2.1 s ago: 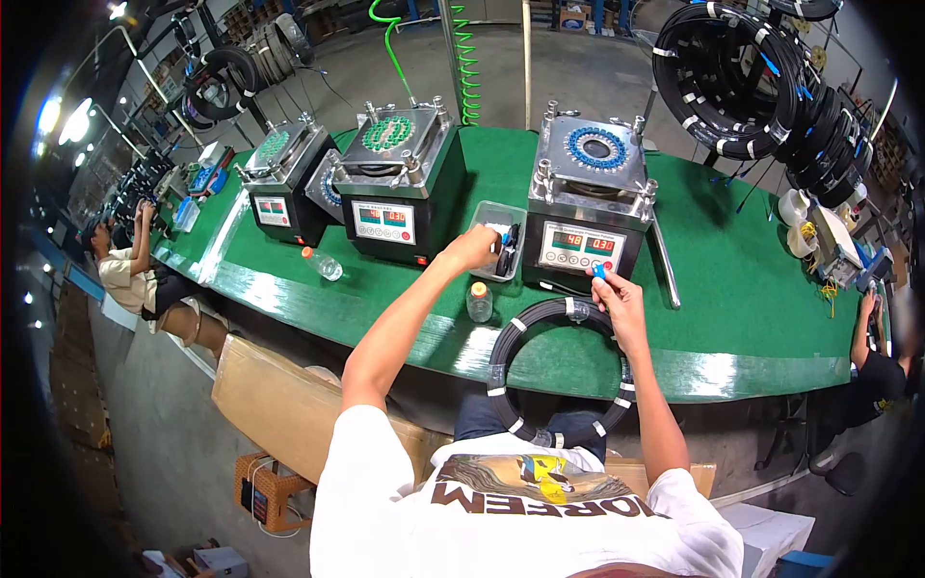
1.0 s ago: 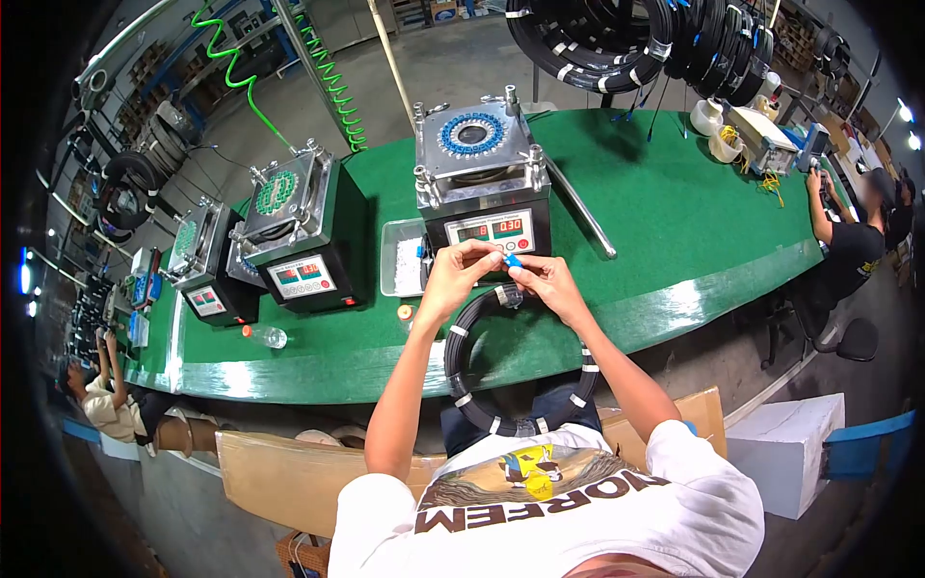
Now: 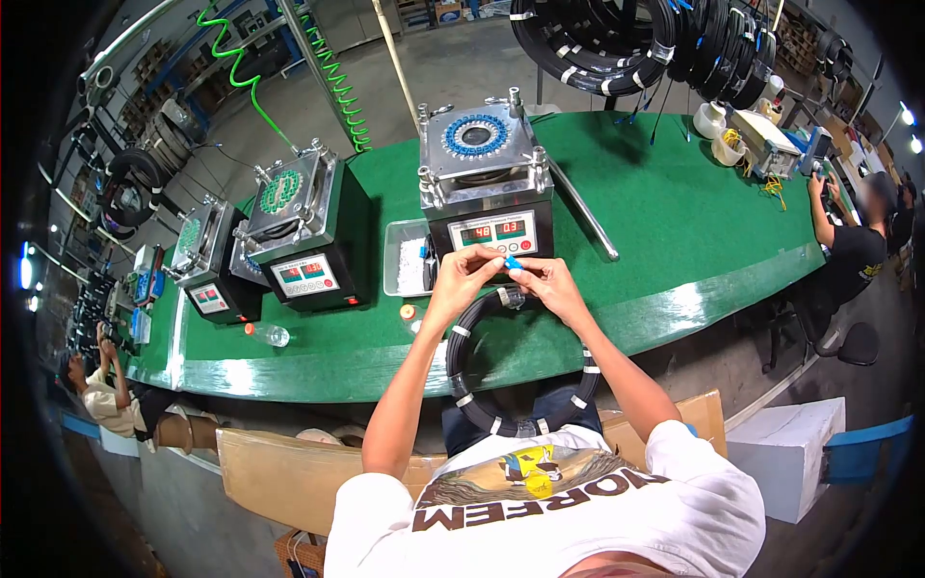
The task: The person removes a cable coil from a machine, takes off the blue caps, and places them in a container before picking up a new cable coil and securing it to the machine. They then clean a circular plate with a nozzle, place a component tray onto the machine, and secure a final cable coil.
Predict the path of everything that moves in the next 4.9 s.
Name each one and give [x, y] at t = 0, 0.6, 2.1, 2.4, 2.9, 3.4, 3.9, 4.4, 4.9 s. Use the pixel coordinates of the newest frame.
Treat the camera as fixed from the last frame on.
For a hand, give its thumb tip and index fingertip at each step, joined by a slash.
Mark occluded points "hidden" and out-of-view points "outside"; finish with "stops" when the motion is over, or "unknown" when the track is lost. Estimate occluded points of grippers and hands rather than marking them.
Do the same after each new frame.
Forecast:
left hand: [500, 261]/[504, 257] [408, 284]/[411, 271] [497, 261]/[500, 254] [495, 260]/[499, 254] [492, 266]/[497, 256] [497, 264]/[506, 252] [468, 293]/[474, 282] [449, 368]/[462, 341] [471, 362]/[469, 347]
right hand: [512, 273]/[505, 267] [504, 279]/[498, 273] [509, 276]/[503, 269] [506, 277]/[501, 269] [505, 280]/[498, 274] [504, 275]/[500, 277] [551, 265]/[544, 259] [607, 308]/[592, 301] [563, 317]/[565, 303]

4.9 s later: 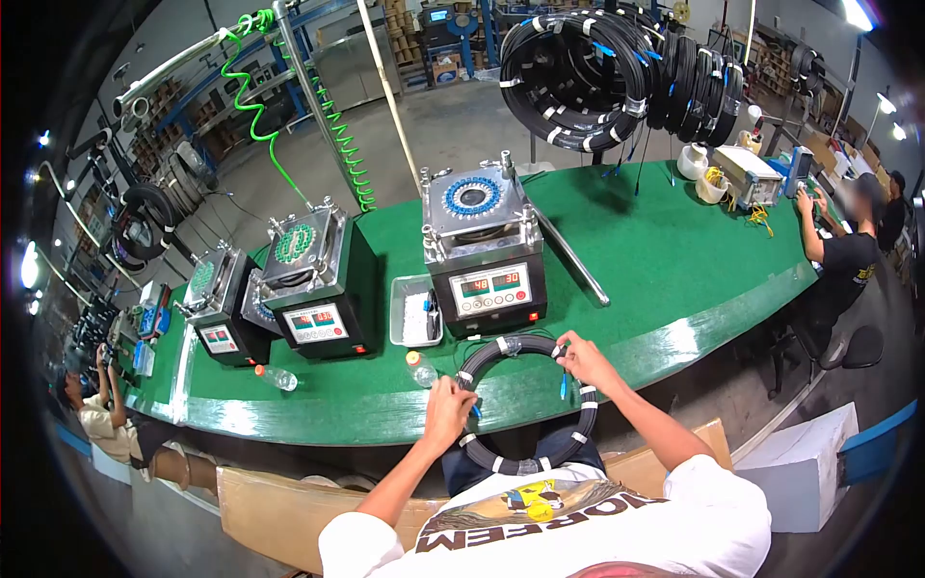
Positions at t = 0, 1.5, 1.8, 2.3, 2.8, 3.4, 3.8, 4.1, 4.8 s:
black cable coil with white tape and blue connectors: [526, 403] outside outside outside outside outside stops
left hand: [473, 404]/[471, 390] outside outside outside outside [460, 188]/[487, 150] [299, 399]/[314, 369] [257, 427]/[264, 409] [161, 359]/[168, 354]
right hand: [558, 360]/[560, 347] outside unknown

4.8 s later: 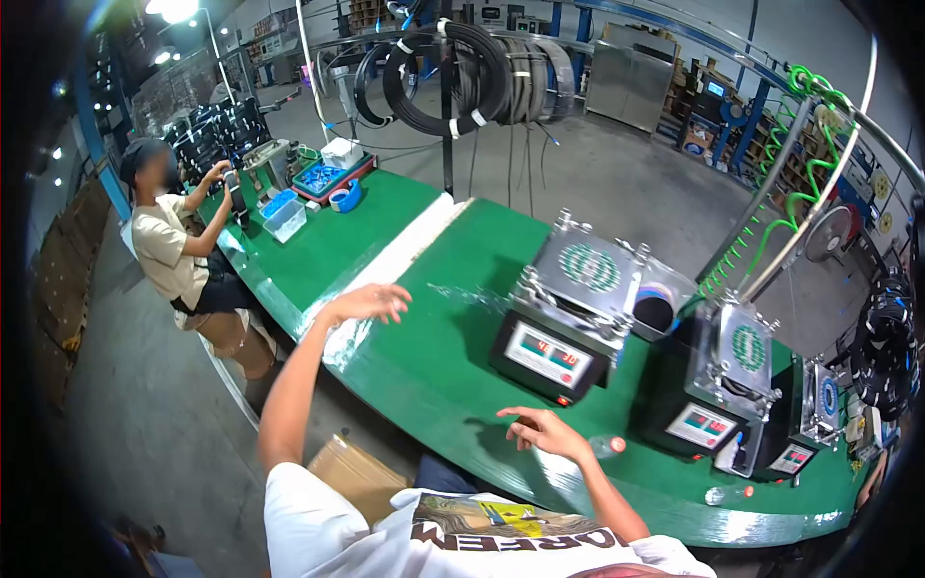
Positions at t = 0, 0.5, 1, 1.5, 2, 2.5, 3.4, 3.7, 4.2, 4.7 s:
black cable coil with white tape and blue connectors: [379, 87] [379, 87] [376, 83] [327, 91] [298, 73] [292, 143] [516, 335] [524, 364] [558, 324] [564, 325]
left hand: [397, 304]/[406, 297] [324, 73]/[329, 73] [363, 85]/[363, 83] [327, 81]/[325, 81] [308, 71]/[297, 60] [269, 59]/[286, 53] [437, 250]/[477, 274] [432, 269]/[460, 299] [498, 239]/[499, 263] [508, 263]/[514, 267]
right hand: [513, 427]/[499, 415] [456, 355]/[451, 345] [449, 359]/[438, 343] [432, 363]/[421, 347] [435, 361]/[426, 347] [409, 323]/[397, 315] [630, 341]/[613, 325] [634, 370]/[627, 359] [653, 335]/[653, 313] [639, 356]/[645, 343]

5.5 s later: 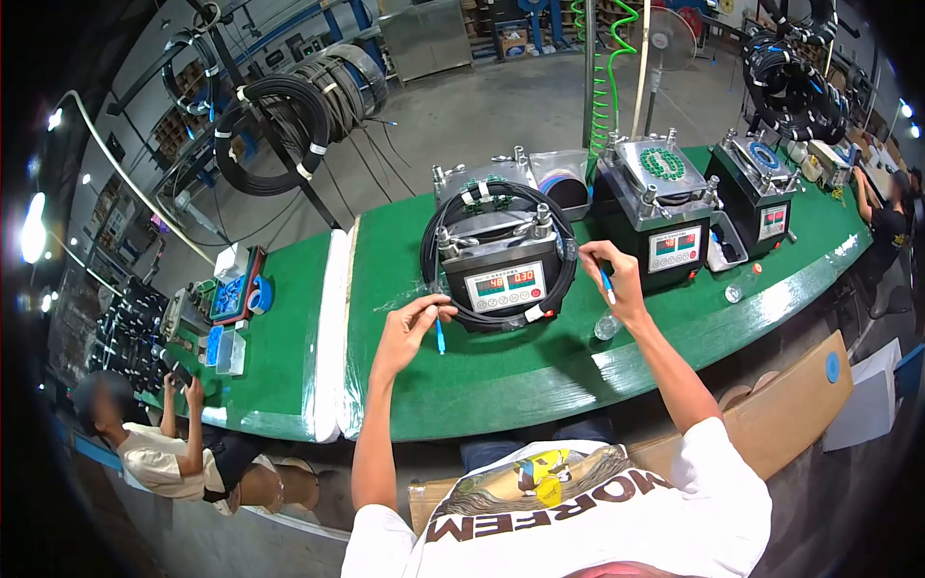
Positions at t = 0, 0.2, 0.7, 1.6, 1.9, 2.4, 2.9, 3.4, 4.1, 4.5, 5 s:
black cable coil with white tape and blue connectors: [499, 256] [498, 255] [496, 256] [496, 255] [495, 254] [494, 254] [494, 254] [519, 252] [519, 248] [518, 247] [504, 247]
left hand: [437, 309]/[446, 301] [446, 305]/[453, 289] [480, 227]/[480, 210] [474, 207]/[485, 206] [477, 211]/[487, 215] [474, 218]/[483, 222] [472, 231]/[484, 230] [485, 242]/[499, 240] [483, 247]/[494, 252] [492, 248]/[498, 242] [494, 240]/[501, 232]
right hand: [584, 259]/[584, 248] [582, 264]/[581, 246] [512, 232]/[507, 229] [498, 239]/[490, 240] [498, 240]/[492, 248] [493, 238]/[489, 240] [489, 244]/[484, 237] [718, 208]/[716, 197] [717, 238]/[713, 234] [717, 244]/[718, 236] [714, 154]/[713, 146]

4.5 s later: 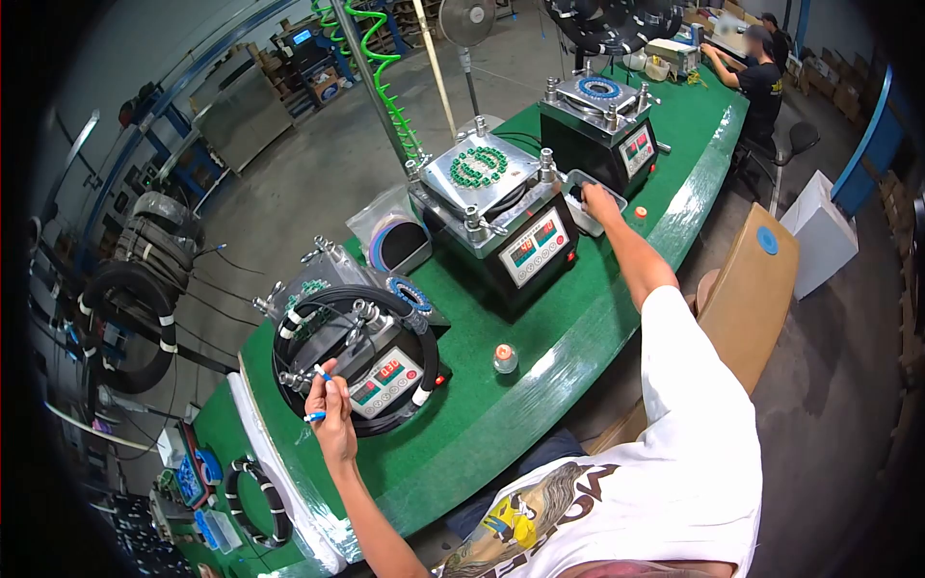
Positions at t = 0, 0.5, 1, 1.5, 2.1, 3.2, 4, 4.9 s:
black cable coil with white tape and blue connectors: [356, 360] [335, 380] [318, 403] [316, 404] [314, 408] [318, 398] [320, 395] [349, 374]
left hand: [329, 379]/[336, 364] [321, 380]/[325, 365] [322, 394]/[325, 374] [323, 396]/[327, 374] [326, 393]/[336, 378] [335, 381]/[336, 377] [340, 400]/[332, 381] [359, 395]/[365, 392]
right hand: [585, 204]/[583, 195] [523, 137]/[519, 126] [322, 384]/[300, 359] [316, 391]/[297, 374] [304, 383]/[291, 366] [318, 374]/[314, 368] [316, 411]/[317, 398] [595, 193]/[599, 176]

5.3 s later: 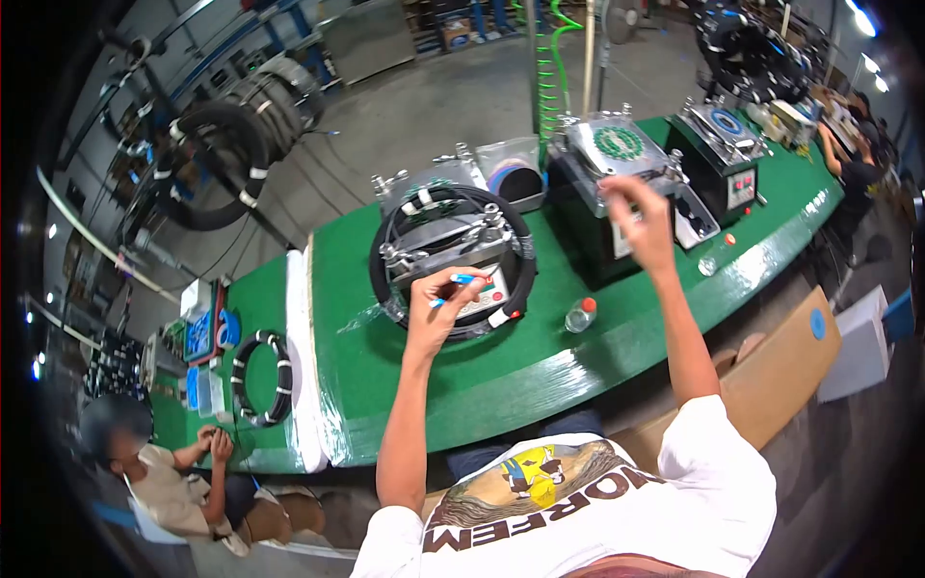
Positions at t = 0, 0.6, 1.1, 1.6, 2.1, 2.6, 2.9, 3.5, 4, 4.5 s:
left hand: [480, 283]/[482, 277] [288, 261]/[291, 238] [414, 250]/[413, 203] [414, 230]/[434, 206] [396, 239]/[412, 217] [383, 223]/[394, 204] [382, 223]/[394, 206] [378, 224]/[393, 206] [370, 221]/[392, 205] [357, 184]/[390, 190]
right hand: [610, 199]/[605, 187] [540, 163]/[538, 145] [444, 257]/[444, 251] [434, 238]/[435, 225] [478, 167]/[467, 171] [435, 142]/[438, 137] [447, 166]/[436, 168] [434, 179]/[427, 177] [438, 177]/[426, 169] [453, 214]/[433, 204]

